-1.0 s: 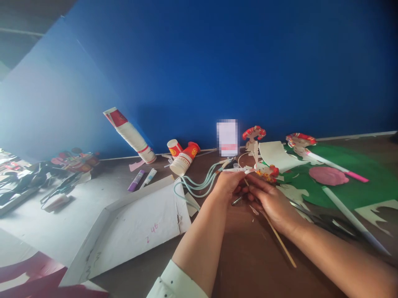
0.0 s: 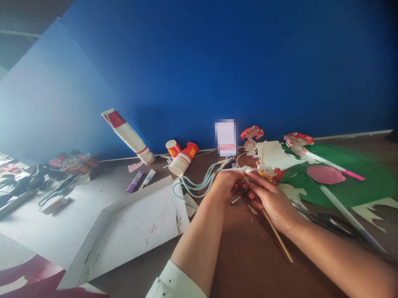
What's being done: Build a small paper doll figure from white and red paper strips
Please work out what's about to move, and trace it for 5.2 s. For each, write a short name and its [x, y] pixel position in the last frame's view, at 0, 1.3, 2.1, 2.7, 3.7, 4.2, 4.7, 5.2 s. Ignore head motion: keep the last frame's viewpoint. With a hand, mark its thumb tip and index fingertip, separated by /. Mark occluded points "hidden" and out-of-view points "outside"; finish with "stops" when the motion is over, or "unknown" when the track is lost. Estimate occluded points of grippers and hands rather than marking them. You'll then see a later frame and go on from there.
thin wooden stick: [272, 228] [275, 224] [270, 217] [269, 217] [268, 217] [268, 214] [271, 215] [271, 220]

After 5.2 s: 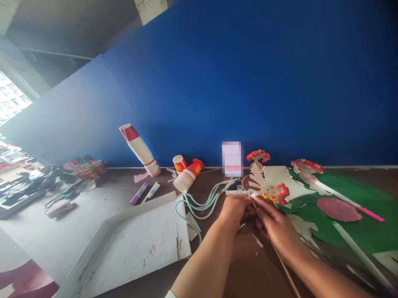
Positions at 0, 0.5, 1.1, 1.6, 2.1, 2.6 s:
thin wooden stick: [279, 256] [278, 255] [276, 252] [278, 253] [286, 256] [288, 258]

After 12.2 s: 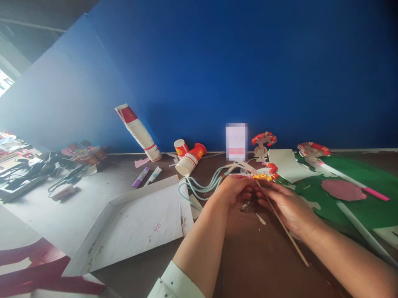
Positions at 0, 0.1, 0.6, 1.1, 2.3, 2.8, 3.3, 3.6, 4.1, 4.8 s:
paper doll with red and yellow headdress: [265, 172] [266, 172] [262, 174] [267, 173] [272, 175] [279, 174] [278, 176] [278, 173] [277, 171] [280, 176]
thin wooden stick: [282, 223] [284, 224] [286, 226] [267, 226] [283, 225] [281, 222] [282, 224] [283, 224] [284, 224] [285, 227]
left hand: [258, 179]/[257, 182] [259, 180]/[258, 183] [241, 173]/[241, 178] [246, 176]/[245, 177] [251, 178]/[253, 178] [248, 178]/[248, 177] [251, 177]/[251, 177] [250, 177]/[251, 175] [251, 177]/[249, 177] [256, 176]/[254, 178]
right hand: [256, 187]/[257, 181] [257, 187]/[259, 181] [258, 191]/[257, 182] [259, 195]/[257, 186] [258, 189]/[255, 177] stops

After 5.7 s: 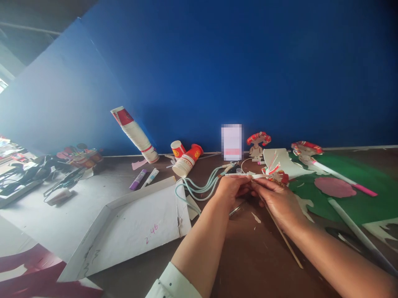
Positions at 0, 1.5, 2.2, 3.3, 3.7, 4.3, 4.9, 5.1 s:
right hand: [250, 181]/[248, 179] [253, 179]/[256, 184] [254, 179]/[256, 182] [254, 185]/[249, 181] [254, 186]/[248, 179] [251, 192]/[248, 183] [248, 193]/[245, 184] [248, 193]/[246, 184]

